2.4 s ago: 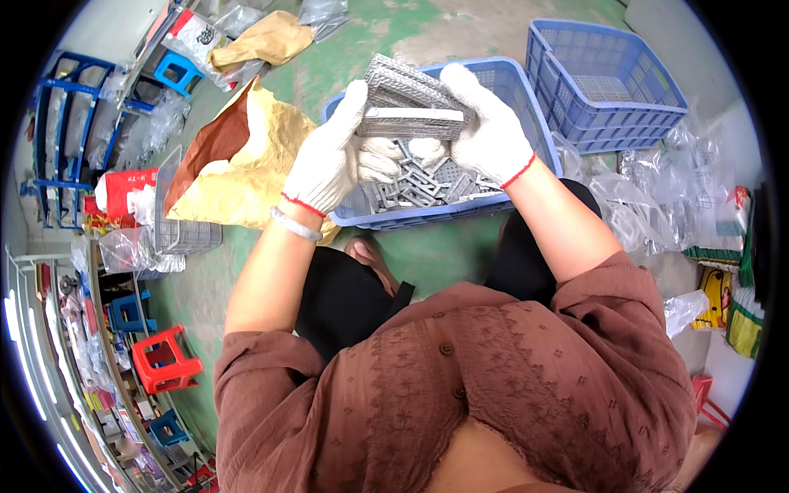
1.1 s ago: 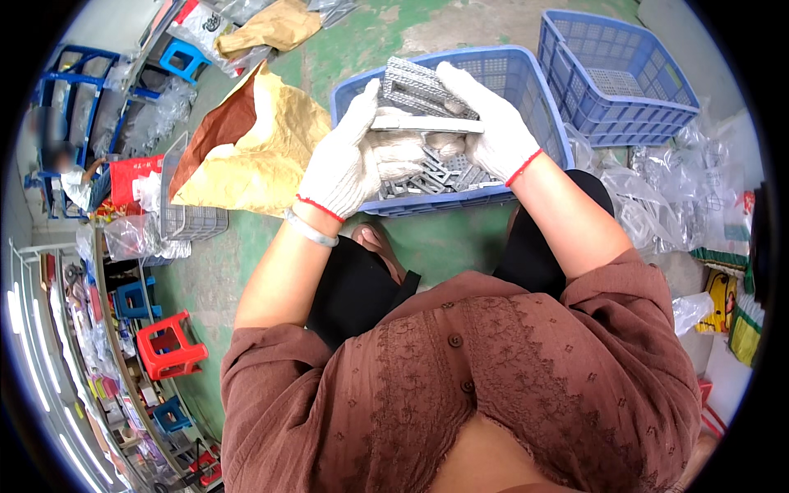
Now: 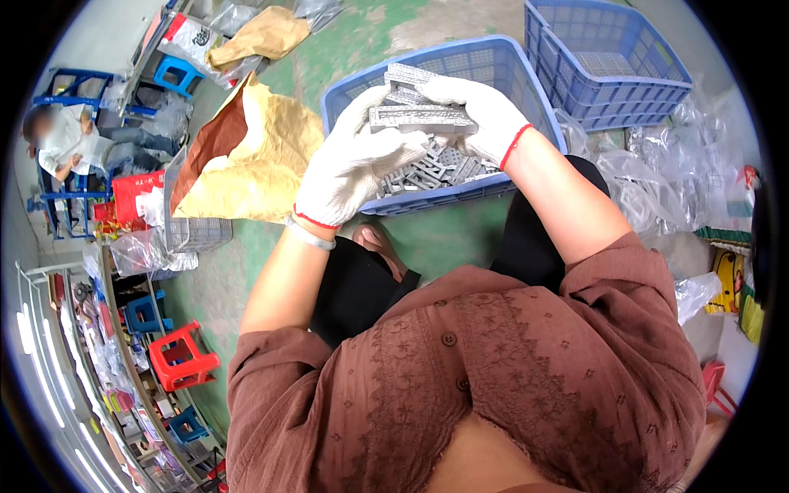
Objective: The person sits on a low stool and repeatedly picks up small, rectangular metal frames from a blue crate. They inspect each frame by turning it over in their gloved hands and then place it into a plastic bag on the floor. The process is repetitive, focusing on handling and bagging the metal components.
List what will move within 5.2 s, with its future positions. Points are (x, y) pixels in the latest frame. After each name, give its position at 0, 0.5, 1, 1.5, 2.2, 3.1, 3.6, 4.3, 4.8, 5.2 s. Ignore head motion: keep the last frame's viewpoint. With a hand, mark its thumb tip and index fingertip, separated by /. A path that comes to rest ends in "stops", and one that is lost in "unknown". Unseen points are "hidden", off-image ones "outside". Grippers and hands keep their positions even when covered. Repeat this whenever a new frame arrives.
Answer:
rectangular metal frame: (419, 117) (464, 102) (465, 76) (649, 160) (648, 179) hidden hidden hidden hidden hidden
rectangular metal frame: (411, 76) (444, 59) hidden hidden hidden hidden (441, 29) (381, 109) (389, 131) (393, 133)
rectangular metal frame: (407, 95) (446, 76) hidden hidden hidden hidden (433, 38) (384, 130) (388, 119) (393, 119)
left hand: (386, 124)/(398, 99) (410, 79)/(426, 73) (442, 28)/(439, 21) (664, 142)/(643, 138) (655, 170)/(646, 162) (625, 34)/(611, 23) outside/(388, 26) (355, 137)/(342, 102) (358, 152)/(326, 99) (368, 149)/(338, 97)
right hand: (431, 85)/(405, 83) (465, 68)/(450, 74) (493, 41)/(465, 38) (430, 105)/(435, 76) (432, 94)/(434, 75) (446, 47)/(433, 49) (447, 76)/(449, 63) (420, 134)/(396, 77) (415, 142)/(401, 106) (425, 138)/(405, 102)

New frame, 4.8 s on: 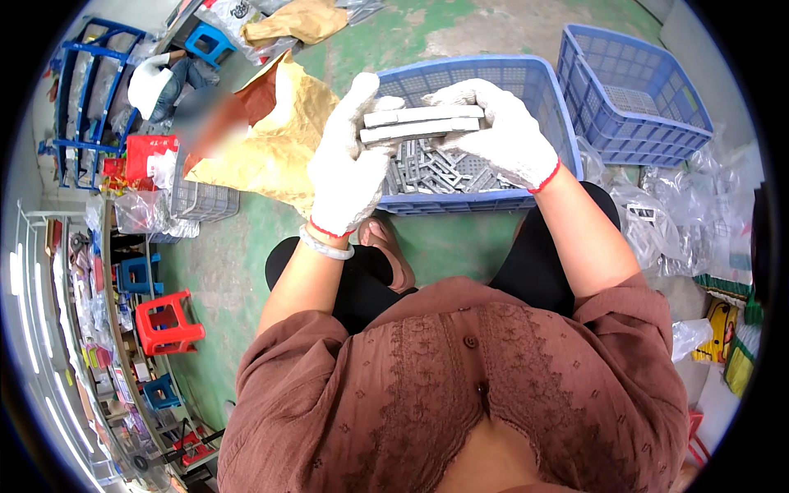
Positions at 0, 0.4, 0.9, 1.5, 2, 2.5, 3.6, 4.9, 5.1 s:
rectangular metal frame: (422, 127) (425, 129) (436, 133) (440, 129) (650, 156) (680, 216) hidden hidden hidden
rectangular metal frame: (423, 115) (426, 116) (430, 121) (410, 113) (379, 143) (390, 143) (407, 150) (387, 147) (397, 144)
left hand: (388, 141)/(366, 84) (398, 141)/(377, 86) (413, 150)/(408, 120) (365, 129)/(388, 117) (337, 152)/(353, 137) (348, 148)/(367, 136) (364, 156)/(380, 147) (318, 142)/(355, 132) (324, 139)/(365, 130)
right hand: (444, 142)/(436, 105) (454, 140)/(440, 102) (462, 129)/(446, 96) (475, 123)/(457, 83) (668, 170)/(671, 140) (690, 235)/(697, 211) (653, 235)/(657, 236) (418, 129)/(406, 112) (430, 128)/(416, 112)

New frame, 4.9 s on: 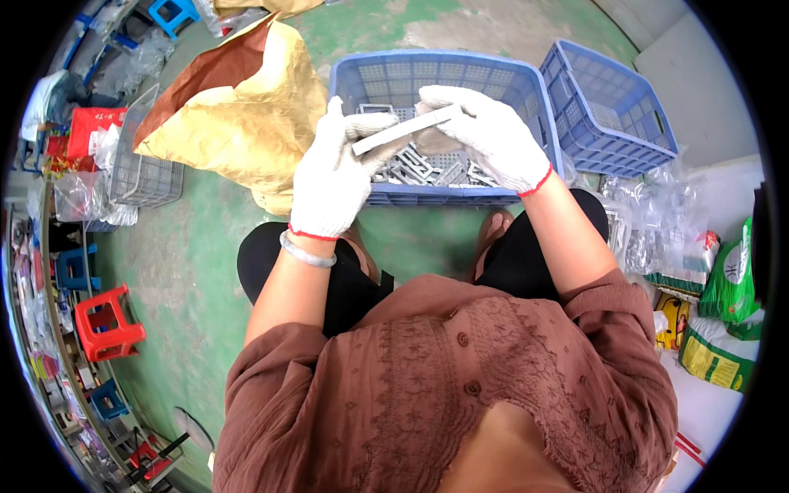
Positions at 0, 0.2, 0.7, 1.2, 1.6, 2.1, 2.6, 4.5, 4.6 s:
rectangular metal frame: (406, 129) (417, 128) (422, 128) (423, 127) (424, 130) (423, 130) (415, 140) (275, 39) (276, 38)
left hand: (327, 112)/(370, 107) (336, 109)/(382, 106) (355, 103)/(399, 109) (361, 110)/(399, 107) (356, 108)/(395, 103) (357, 110)/(391, 101) (350, 109)/(383, 99) (207, 39)/(227, 7) (208, 40)/(228, 7)
right hand: (446, 116)/(427, 96) (457, 117)/(437, 97) (467, 120)/(447, 109) (472, 108)/(447, 110) (476, 100)/(454, 99) (479, 92)/(451, 98) (458, 147)/(442, 97) (461, 139)/(454, 112) (461, 139)/(453, 112)

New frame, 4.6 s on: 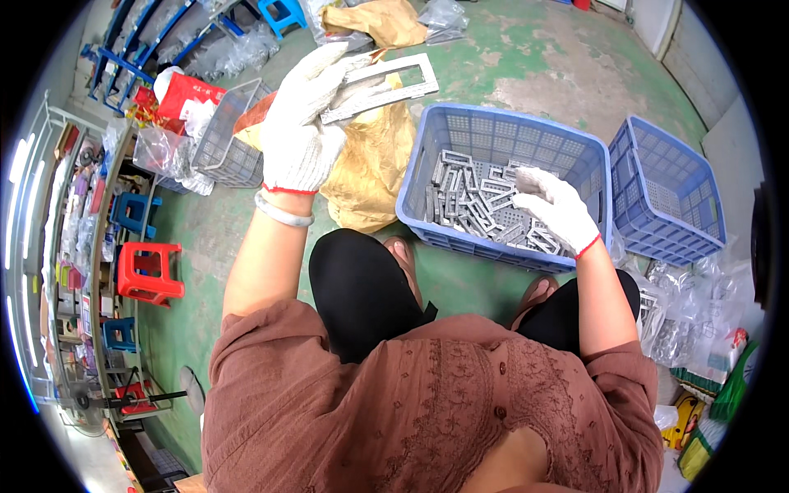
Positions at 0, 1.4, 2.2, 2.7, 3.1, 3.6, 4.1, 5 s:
left hand: (326, 75)/(344, 50) (337, 69)/(340, 55) (416, 138)/(417, 132) (410, 141)/(416, 146) (438, 156)/(439, 152) (441, 158)/(443, 165) stops
right hand: (519, 201)/(518, 175) (519, 210)/(520, 187) (444, 225)/(456, 213) (437, 228)/(452, 204) (438, 227)/(438, 201) (443, 234)/(441, 211) (445, 232)/(442, 212) (450, 229)/(449, 211)

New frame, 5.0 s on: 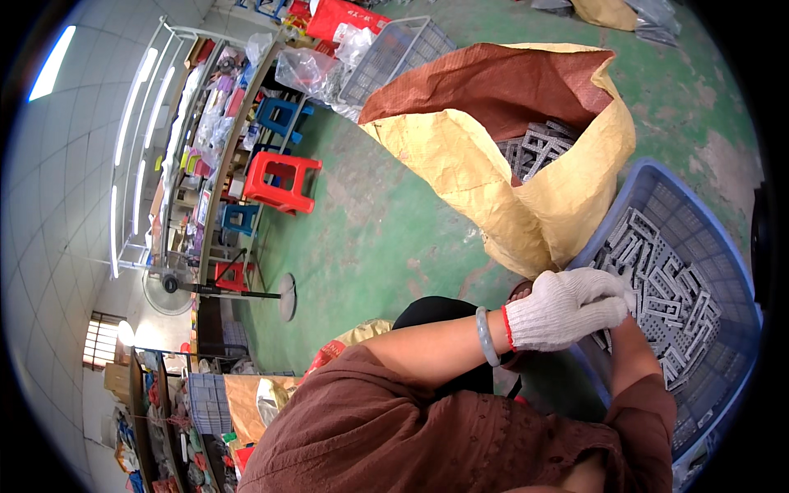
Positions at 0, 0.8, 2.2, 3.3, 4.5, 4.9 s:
rectangular metal frame: hidden (643, 268) (659, 403) (650, 396) hidden hidden
rectangular metal frame: hidden hidden (666, 437) (683, 412) (698, 408) (681, 425)
left hand: (621, 312)/(623, 304) (623, 296)/(621, 276) (624, 398)/(656, 362) (619, 402)/(659, 362) (524, 72)/(478, 35) (641, 461)/(666, 391)
right hand: (596, 293)/(607, 269) (655, 299)/(657, 258) (695, 432)/(720, 374) (689, 415)/(726, 350) unknown

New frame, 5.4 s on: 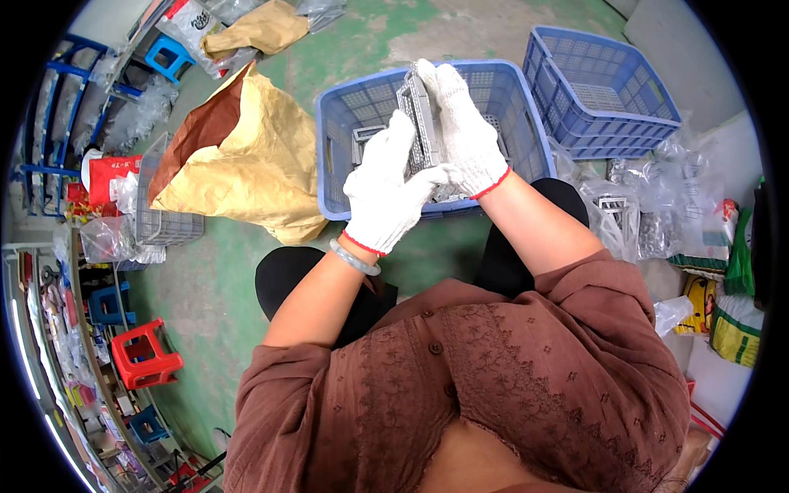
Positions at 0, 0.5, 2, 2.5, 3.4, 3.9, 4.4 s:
rectangular metal frame: (424, 123) (439, 139) (394, 119) (404, 127) (407, 148) (387, 138) hidden
rectangular metal frame: (411, 117) (425, 113) (437, 107) (435, 103) (438, 100) (437, 106) (419, 106)
left hand: (445, 175)/(403, 112) (433, 182)/(437, 154) (363, 146)/(359, 112) (367, 137)/(364, 112) (371, 164)/(341, 102) (353, 150)/(322, 97) (199, 118)/(180, 108)
right hand: (447, 73)/(411, 69) (440, 85)/(424, 95) (452, 87)/(432, 75) (444, 94)/(429, 77) (456, 88)/(439, 71) (448, 90)/(434, 76) (443, 73)/(400, 80)

